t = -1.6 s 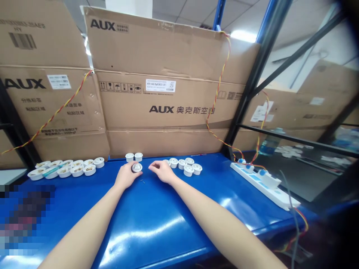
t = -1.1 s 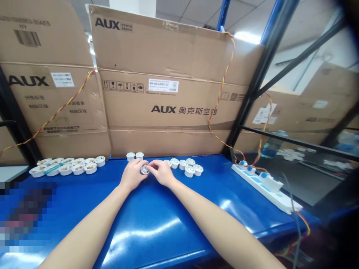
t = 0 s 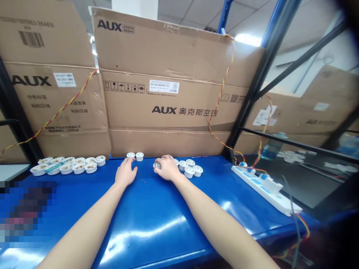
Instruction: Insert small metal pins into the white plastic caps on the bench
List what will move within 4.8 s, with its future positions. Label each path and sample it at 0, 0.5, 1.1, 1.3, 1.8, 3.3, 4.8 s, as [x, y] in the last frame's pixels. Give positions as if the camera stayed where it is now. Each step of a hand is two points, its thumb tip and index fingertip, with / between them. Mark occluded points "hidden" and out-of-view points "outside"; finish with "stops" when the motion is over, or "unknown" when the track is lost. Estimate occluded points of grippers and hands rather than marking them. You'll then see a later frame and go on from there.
white plastic cap: [140, 156] [139, 155] [136, 167] [137, 168] [136, 167] [145, 171] [155, 166]
left hand: [136, 166]/[137, 160] [131, 167]/[134, 162] [141, 171]/[141, 163] [141, 170]/[141, 163] [140, 171]/[141, 164] [145, 175]/[150, 167] [136, 166]/[131, 154]
right hand: [155, 168]/[155, 164] [142, 164]/[139, 154] [148, 183]/[145, 180] [147, 183]/[143, 181] [146, 183]/[145, 182] [146, 172]/[150, 167] [150, 169]/[155, 163]

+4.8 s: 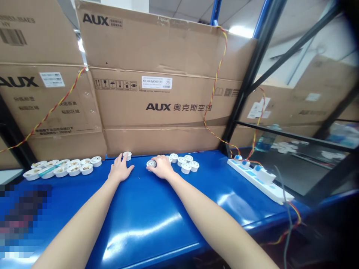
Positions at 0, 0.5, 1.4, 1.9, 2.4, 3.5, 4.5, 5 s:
white plastic cap: [127, 155] [131, 162] [130, 164] [131, 164] [131, 165] [136, 171] [137, 171] [145, 166]
left hand: [133, 165]/[128, 154] [135, 166]/[132, 160] [134, 167]/[133, 159] [136, 168]/[131, 160] [137, 169]/[132, 161] [141, 174]/[142, 168] [143, 177]/[141, 166] [141, 176]/[139, 162]
right hand: [147, 167]/[152, 161] [152, 163]/[154, 156] [146, 175]/[141, 174] [145, 175]/[142, 174] [144, 177]/[143, 176] [140, 172]/[140, 171] [142, 169]/[140, 166] [143, 173]/[142, 167]

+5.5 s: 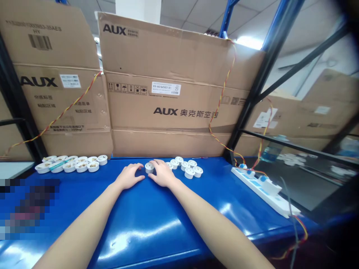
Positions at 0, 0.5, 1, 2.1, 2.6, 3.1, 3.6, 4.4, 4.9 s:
white plastic cap: [149, 167] [144, 170] [144, 170] [141, 171] [142, 170] [141, 169] [138, 174] [141, 158] [141, 158]
white plastic cap: hidden hidden [152, 168] [152, 169] [150, 170] [150, 169] [150, 172] [151, 167] [148, 156]
left hand: [144, 177]/[145, 168] [145, 174]/[144, 165] [145, 175]/[145, 166] [144, 176]/[145, 166] [143, 176]/[143, 168] [140, 173]/[144, 165] [139, 172]/[146, 172] [140, 174]/[137, 177] [142, 174]/[142, 168]
right hand: [149, 174]/[149, 162] [146, 179]/[143, 166] [148, 178]/[151, 162] [149, 175]/[151, 164] [151, 175]/[150, 166] [154, 173]/[148, 165] [153, 171]/[147, 171] [151, 171]/[152, 173] [150, 176]/[150, 171]

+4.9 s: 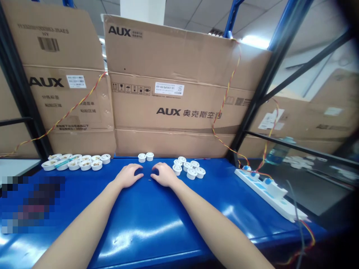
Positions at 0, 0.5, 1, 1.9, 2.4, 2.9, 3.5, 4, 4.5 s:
white plastic cap: [177, 170] hidden hidden [158, 168] [156, 168] [155, 169] [154, 170] [154, 170] [160, 164]
white plastic cap: [178, 163] hidden hidden [141, 167] [141, 167] [144, 169] [145, 171] [144, 170] [135, 163]
left hand: [143, 174]/[144, 168] [145, 172]/[144, 169] [144, 173]/[144, 169] [143, 173]/[142, 166] [143, 173]/[144, 163] [139, 173]/[148, 165] [141, 172]/[151, 169] [140, 171]/[149, 165] [136, 165]/[133, 165]
right hand: [151, 176]/[152, 171] [159, 170]/[165, 160] [158, 172]/[157, 160] [154, 175]/[157, 164] [155, 175]/[156, 165] [157, 173]/[154, 165] [158, 170]/[152, 167] [156, 170]/[152, 167] [156, 170]/[164, 169]

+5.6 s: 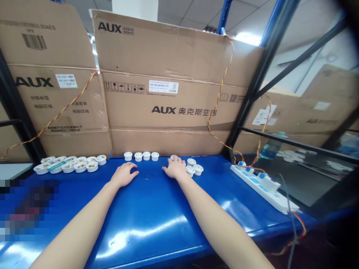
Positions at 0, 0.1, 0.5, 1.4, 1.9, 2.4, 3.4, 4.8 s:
white plastic cap: [174, 158] [168, 159] [153, 164] [139, 167] [139, 166] [140, 167] [128, 163] [127, 162]
white plastic cap: [190, 171] [190, 171] [190, 171] [190, 171] [190, 171] [190, 171] [190, 171] [186, 164]
left hand: [138, 171]/[138, 168] [138, 171]/[138, 168] [138, 171]/[138, 167] [141, 171]/[138, 168] [141, 171]/[141, 162] [136, 170]/[145, 164] [127, 167]/[126, 158] [156, 188]/[163, 181]
right hand: [162, 167]/[168, 160] [160, 169]/[163, 163] [159, 167]/[154, 159] [156, 167]/[158, 159] [155, 173]/[154, 165] [158, 170]/[152, 159] [160, 167]/[164, 166] [181, 165]/[187, 158]

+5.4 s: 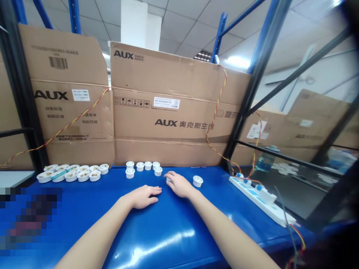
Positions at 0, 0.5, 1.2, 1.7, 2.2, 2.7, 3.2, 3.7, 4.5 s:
white plastic cap: hidden [155, 180] [146, 178] [147, 177] [143, 176] [141, 177] [141, 173] stops
white plastic cap: hidden hidden [162, 181] [161, 178] [160, 175] [154, 179] [151, 175] [150, 170] [150, 170]
left hand: [158, 200]/[165, 192] [159, 196]/[164, 193] [148, 182]/[148, 175] [144, 179]/[151, 172] [144, 180]/[144, 172] [143, 180]/[142, 173] [139, 178]/[138, 178] [139, 176]/[138, 178] [135, 174]/[129, 165]
right hand: [168, 181]/[164, 176] [156, 182]/[151, 176] [158, 186]/[157, 176] [164, 182]/[158, 173] [158, 180]/[158, 170] [153, 182]/[154, 175] [152, 179]/[153, 174] [152, 177]/[151, 179] [163, 170]/[166, 164]

